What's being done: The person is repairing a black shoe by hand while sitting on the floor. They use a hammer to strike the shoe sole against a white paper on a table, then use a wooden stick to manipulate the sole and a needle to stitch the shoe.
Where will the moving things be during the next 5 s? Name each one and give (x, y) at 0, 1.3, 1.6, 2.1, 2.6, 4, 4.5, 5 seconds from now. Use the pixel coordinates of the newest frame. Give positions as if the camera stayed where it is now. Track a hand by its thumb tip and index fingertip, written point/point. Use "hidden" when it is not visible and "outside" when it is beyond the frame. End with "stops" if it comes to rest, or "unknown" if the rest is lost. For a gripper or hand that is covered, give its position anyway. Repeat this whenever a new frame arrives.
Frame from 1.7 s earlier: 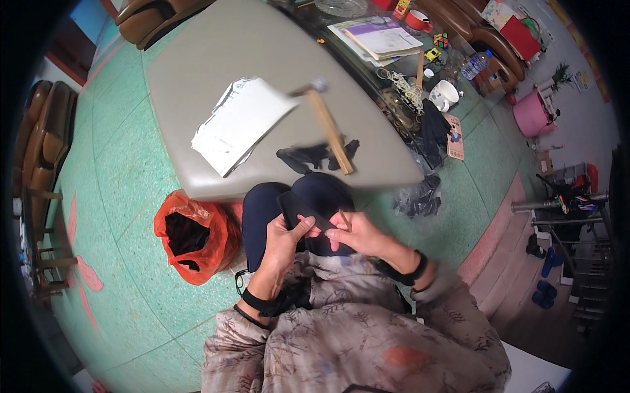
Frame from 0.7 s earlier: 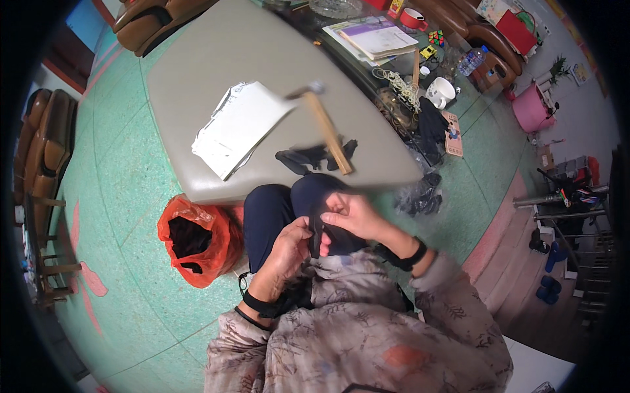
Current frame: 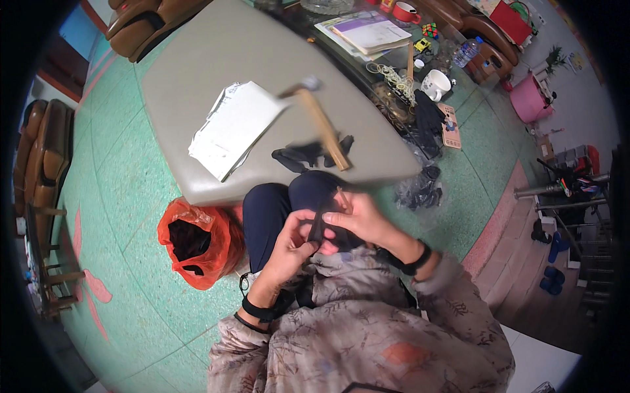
wooden-handled hammer: (320, 121) (320, 121) (320, 121) (320, 121) (320, 121) (275, 115) (262, 137) (254, 134)
thin wooden stick: hidden (353, 226) (358, 221) (355, 220) (351, 222) hidden (328, 162) (322, 150)
black fabric shoe piece: (319, 222) (333, 228) (335, 216) (333, 216) (331, 220) (251, 131) stops
left hand: (318, 240)/(319, 223) (319, 221)/(315, 225) (323, 221)/(318, 224) (319, 216)/(314, 216) (310, 217)/(301, 220) (235, 144)/(234, 141) (234, 146)/(232, 143) (231, 147)/(229, 146)
right hand: (325, 217)/(332, 217) (333, 211)/(339, 200) (332, 213)/(339, 208) (331, 207)/(336, 206) (331, 204)/(335, 206) (309, 153)/(324, 157) (296, 161)/(313, 162) (291, 157)/(307, 156)

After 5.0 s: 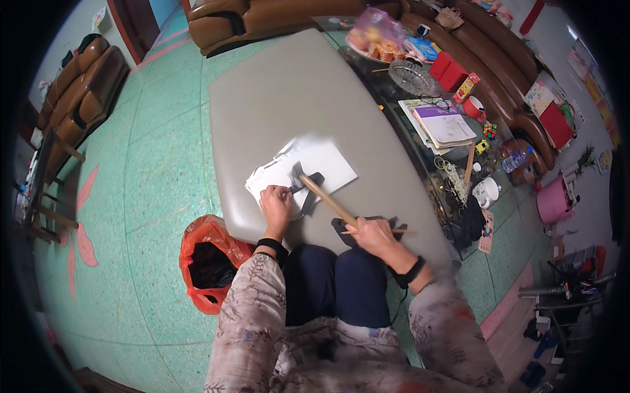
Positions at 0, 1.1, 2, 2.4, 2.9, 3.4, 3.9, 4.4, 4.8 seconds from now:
wooden-handled hammer: (326, 197) (343, 194) (338, 209) (351, 186) (331, 185) (324, 193) (343, 194) (341, 210) (338, 214)
thin wooden stick: (379, 231) (389, 243) hidden hidden (380, 228) (376, 228) (385, 231) (389, 244) (386, 241)
black fabric shoe piece: (312, 189) (310, 184) (313, 179) (311, 179) (311, 181) (314, 177) (310, 183) (313, 176) (311, 176)
left hand: (289, 194)/(288, 192) (304, 205)/(293, 185) (299, 208)/(295, 185) (305, 203)/(295, 184) (304, 205)/(292, 184) stops
right hand: (349, 227)/(363, 231) (359, 228)/(370, 232) (362, 241)/(377, 242) (364, 227)/(374, 231) (350, 219)/(363, 223) (344, 222)/(356, 223) (358, 222)/(370, 224) (360, 236)/(372, 238) (364, 240)/(377, 239)

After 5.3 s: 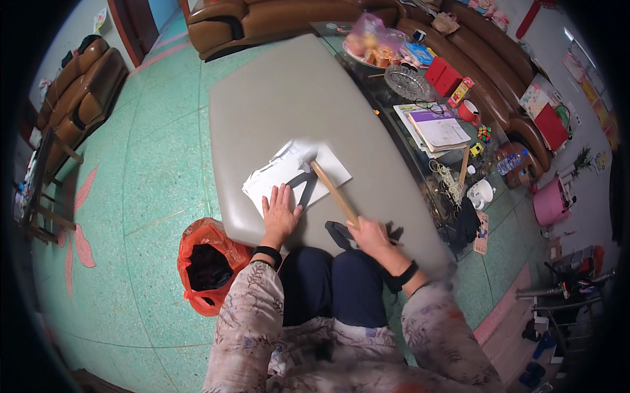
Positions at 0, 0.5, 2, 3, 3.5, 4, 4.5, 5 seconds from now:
wooden-handled hammer: (333, 190) (316, 195) (334, 218) (381, 212) stops
thin wooden stick: (376, 241) (371, 232) (384, 250) (394, 235) (428, 240) (451, 242) (431, 258) (399, 279)
black fabric shoe piece: (307, 183) (309, 179) (309, 178) (357, 212) (474, 219) stops
black fabric shoe piece: hidden hidden hidden hidden (394, 241) (394, 241) (407, 259) (377, 274)
left hand: (300, 208)/(287, 186) (300, 209)/(283, 186) (292, 205)/(288, 186) (333, 227)/(330, 222) (341, 256)/(343, 255) (341, 259)/(342, 260) (358, 268)/(359, 267) (364, 274)/(365, 263)
right hand: (348, 226)/(358, 226) (336, 227)/(348, 227) (354, 245)/(367, 247) (375, 231)/(366, 239) (456, 234)/(458, 230) (441, 227)/(441, 225) (412, 262)/(410, 261) (382, 284)/(384, 273)

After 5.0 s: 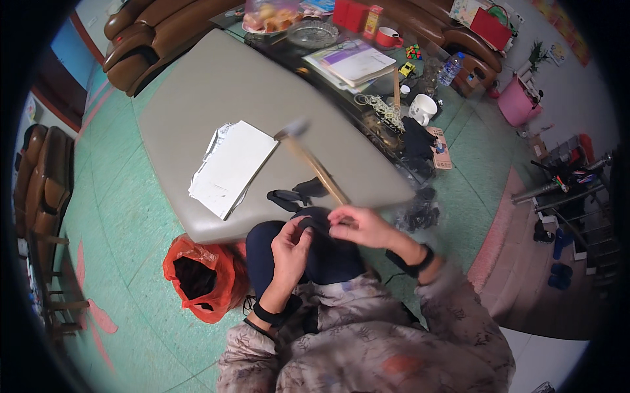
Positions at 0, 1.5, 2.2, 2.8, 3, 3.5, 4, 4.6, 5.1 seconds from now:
thin wooden stick: (350, 223) (339, 238) (349, 244) (338, 244) (333, 239) (327, 237) (326, 241) (341, 246) (343, 244)
black fabric shoe piece: (315, 225) (304, 225) (297, 234) (297, 231) (297, 229) (297, 229) (297, 232) stops
left hand: (312, 230)/(310, 218) (299, 227)/(304, 226) (289, 229)/(294, 230) (293, 228)/(295, 227) (303, 232)/(299, 221) (300, 232)/(296, 227) (303, 235)/(299, 229) (288, 230)/(293, 228) (292, 230)/(295, 229)
right hand: (333, 234)/(334, 222) (318, 230)/(330, 234) (317, 238)/(326, 240) (310, 237)/(318, 239) (313, 232)/(318, 241) (312, 232)/(316, 235) (309, 237)/(313, 239) (314, 241)/(319, 242) (307, 243)/(316, 243)

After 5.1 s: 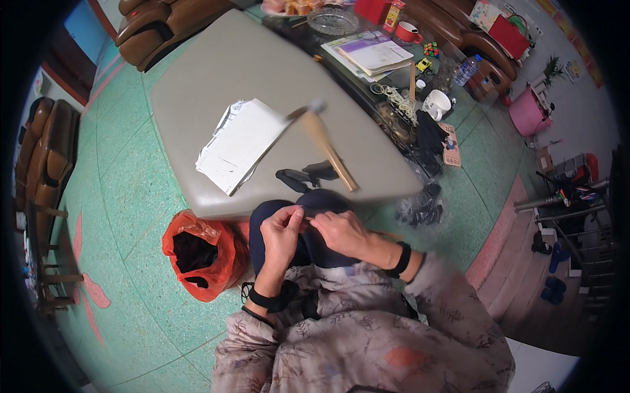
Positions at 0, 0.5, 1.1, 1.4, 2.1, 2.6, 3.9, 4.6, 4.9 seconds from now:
thin wooden stick: (349, 228) (345, 220) (333, 221) (325, 222) (326, 205) (327, 208) (329, 214) (331, 208) (329, 207)
black fabric shoe piece: (308, 214) (306, 205) (303, 203) (301, 202) (299, 188) (299, 189) (304, 195) stops
left hand: (300, 209)/(303, 209) (294, 208)/(295, 205) (287, 205)/(288, 201) (287, 207)/(288, 203) (287, 187)/(288, 190) (300, 199)/(293, 195) (293, 194)/(296, 196) (289, 194)/(295, 191) (288, 194)/(295, 191)
right hand: (314, 224)/(323, 224) (316, 214)/(323, 215) (312, 215)/(319, 219) (311, 215)/(318, 215) (304, 198)/(313, 205) (311, 200)/(311, 209) (308, 208)/(316, 211) (315, 203)/(321, 201) (312, 201)/(318, 200)

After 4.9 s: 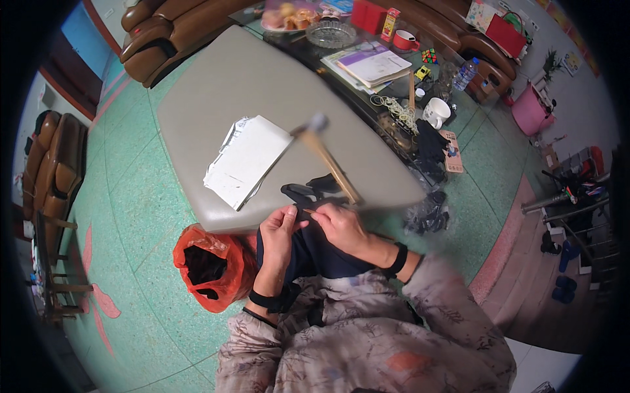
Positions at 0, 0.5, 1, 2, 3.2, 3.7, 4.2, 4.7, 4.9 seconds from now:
thin wooden stick: (333, 220) (327, 220) (329, 219) (330, 225) (330, 220) (343, 229) (357, 234) hidden hidden
black fabric shoe piece: (304, 207) (302, 208) (303, 211) (313, 222) (314, 228) (320, 241) (323, 248) (327, 251) (328, 253)
left hand: (293, 208)/(299, 205) (291, 206)/(297, 205) (289, 206)/(292, 204) (304, 223)/(303, 222) (309, 226)/(312, 227) (313, 237)/(313, 228) (306, 245)/(311, 236) (314, 247)/(319, 237) (321, 247)/(319, 238)
right hand: (316, 214)/(322, 213) (312, 214)/(320, 215) (319, 221)/(328, 214) (318, 229)/(326, 219) (315, 228)/(323, 229) (319, 224)/(323, 225) (329, 227)/(336, 230) (335, 231)/(335, 230) (335, 234)/(334, 232)

